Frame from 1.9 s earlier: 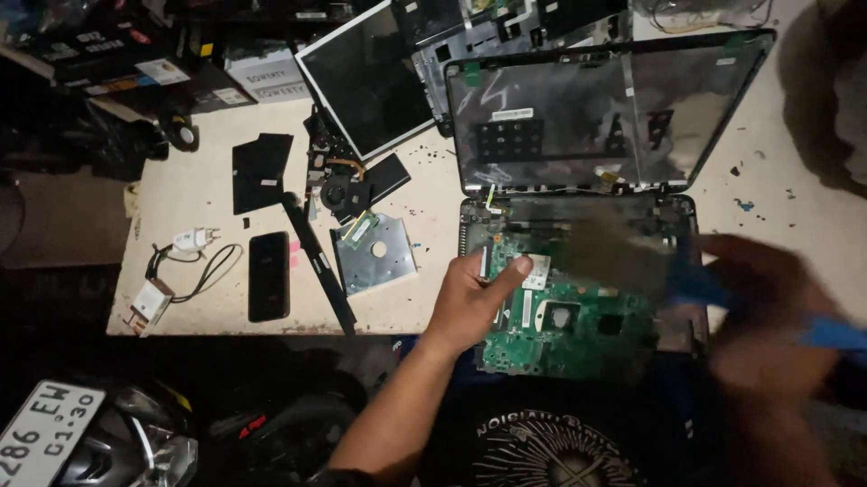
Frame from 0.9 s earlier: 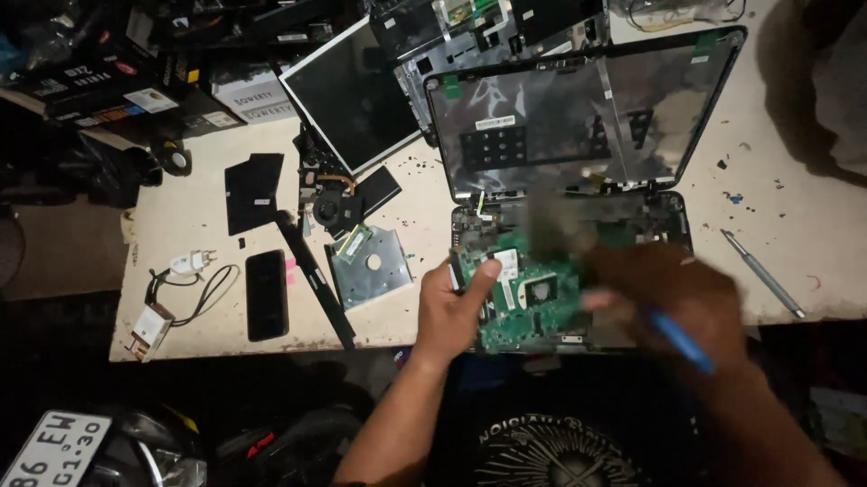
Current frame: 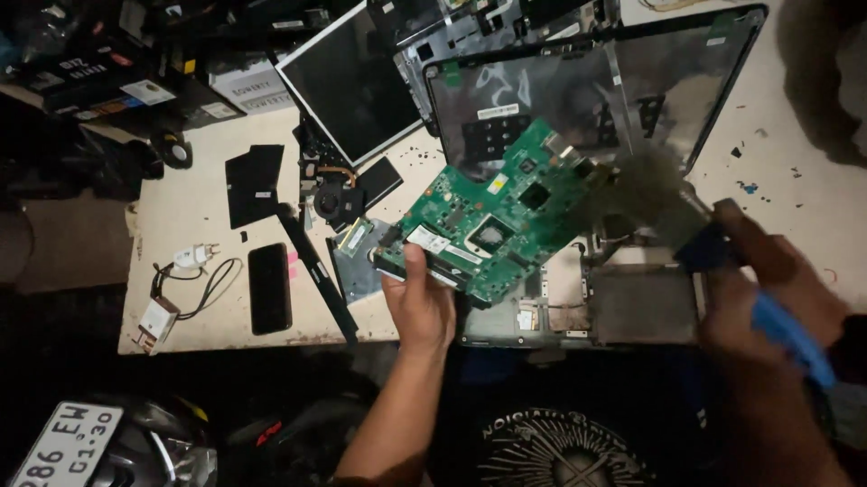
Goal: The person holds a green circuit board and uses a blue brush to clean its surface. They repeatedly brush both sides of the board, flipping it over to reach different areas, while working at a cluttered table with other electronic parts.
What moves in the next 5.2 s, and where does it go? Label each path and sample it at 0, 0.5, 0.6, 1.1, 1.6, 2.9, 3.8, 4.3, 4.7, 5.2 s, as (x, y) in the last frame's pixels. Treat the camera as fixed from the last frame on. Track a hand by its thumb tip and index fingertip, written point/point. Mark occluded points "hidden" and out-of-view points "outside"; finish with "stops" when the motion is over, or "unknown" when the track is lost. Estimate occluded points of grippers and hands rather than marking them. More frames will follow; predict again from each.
green circuit board: (496, 221) (493, 190) (494, 193) (540, 206) (524, 208) (503, 217) (519, 266) (571, 260) (607, 260) (619, 260)
blue-handled brush: (718, 260) (561, 325) (586, 337) (547, 321) (615, 314) (764, 279) (659, 269) (765, 295) (811, 309) (806, 339)
left hand: (413, 251)/(413, 236) (405, 237)/(422, 245) (410, 238)/(418, 279) (450, 246)/(458, 271) (446, 245)/(448, 273) (415, 252)/(428, 232) (429, 261)/(438, 236) (461, 254)/(478, 230) (490, 245)/(499, 223) (494, 236)/(505, 213)
right hand: (715, 248)/(718, 231) (559, 343)/(542, 301) (583, 345)/(564, 302) (538, 338)/(528, 300) (615, 316)/(594, 289) (750, 313)/(777, 234) (673, 282)/(648, 264) (714, 272)/(702, 282) (757, 282)/(749, 281) (723, 331)/(799, 254)

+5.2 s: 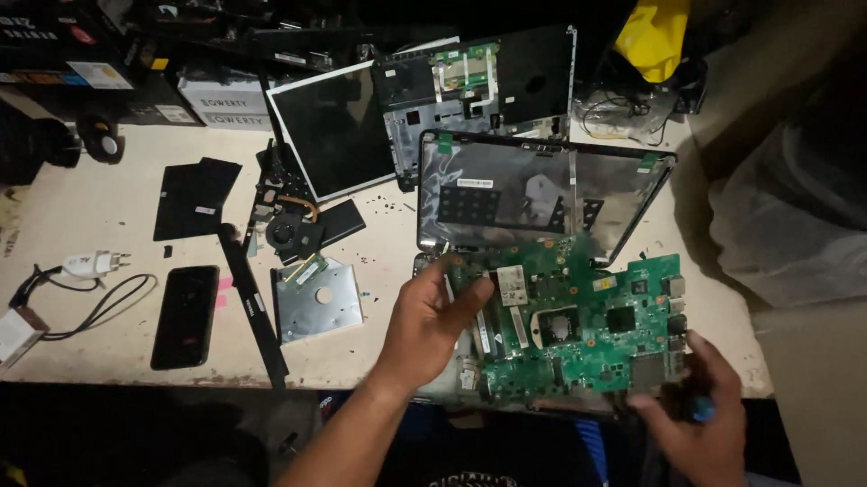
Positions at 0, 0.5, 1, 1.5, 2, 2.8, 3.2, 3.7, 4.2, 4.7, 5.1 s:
green circuit board: (574, 323) (577, 326) (576, 326) (586, 321) (588, 321) (584, 324) (587, 323) (594, 338) (598, 342) (596, 327) (556, 316)
blue-handled brush: (702, 407) (706, 425) (708, 430) (710, 424) (713, 423) (709, 425) (716, 426) (734, 433) (750, 441) (719, 425) (667, 411)
left hand: (488, 284)/(493, 266) (494, 274)/(499, 245) (498, 270)/(501, 233) (500, 292)/(503, 250) (502, 291)/(503, 242) (503, 284)/(498, 256) (508, 294)/(483, 226) (470, 307)/(498, 270) (464, 283)/(510, 279) (481, 313)/(477, 220) (490, 272)/(498, 266)
right hand: (641, 397)/(697, 337) (626, 408)/(678, 357) (625, 410)/(672, 367) (635, 402)/(678, 360) (639, 403)/(681, 360) (633, 404)/(675, 364) (640, 403)/(677, 363) (652, 412)/(688, 366) (666, 412)/(695, 371) (646, 401)/(680, 365) (637, 399)/(638, 357)

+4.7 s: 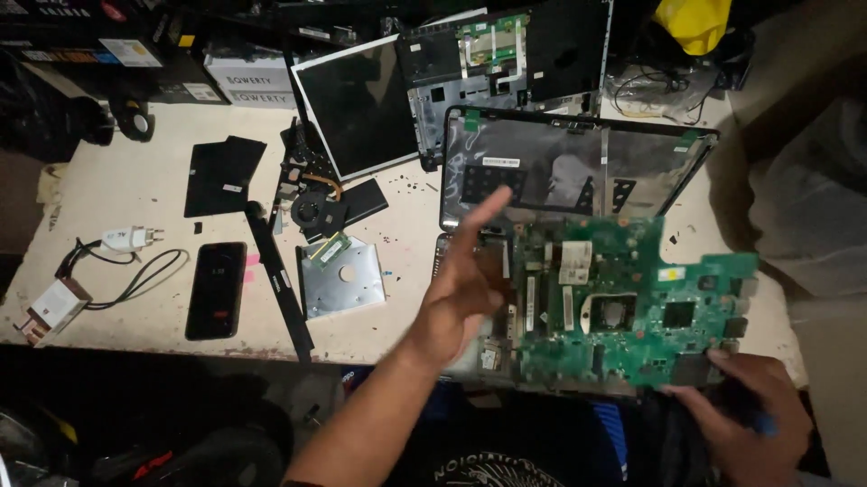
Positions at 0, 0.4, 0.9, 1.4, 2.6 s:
green circuit board: (627, 311) (584, 300) (568, 317) (570, 327) (405, 267)
blue-handled brush: (753, 415) (696, 399) (808, 365) (668, 284) (778, 302)
left hand: (511, 294)/(506, 198) (518, 253)/(526, 247) (525, 265)/(523, 275) (539, 268)/(551, 240) (347, 259)/(375, 238)
right hand: (674, 388)/(713, 353) (664, 385)/(668, 344) (851, 341)/(863, 375) (649, 293)/(640, 311) (828, 320)/(793, 300)

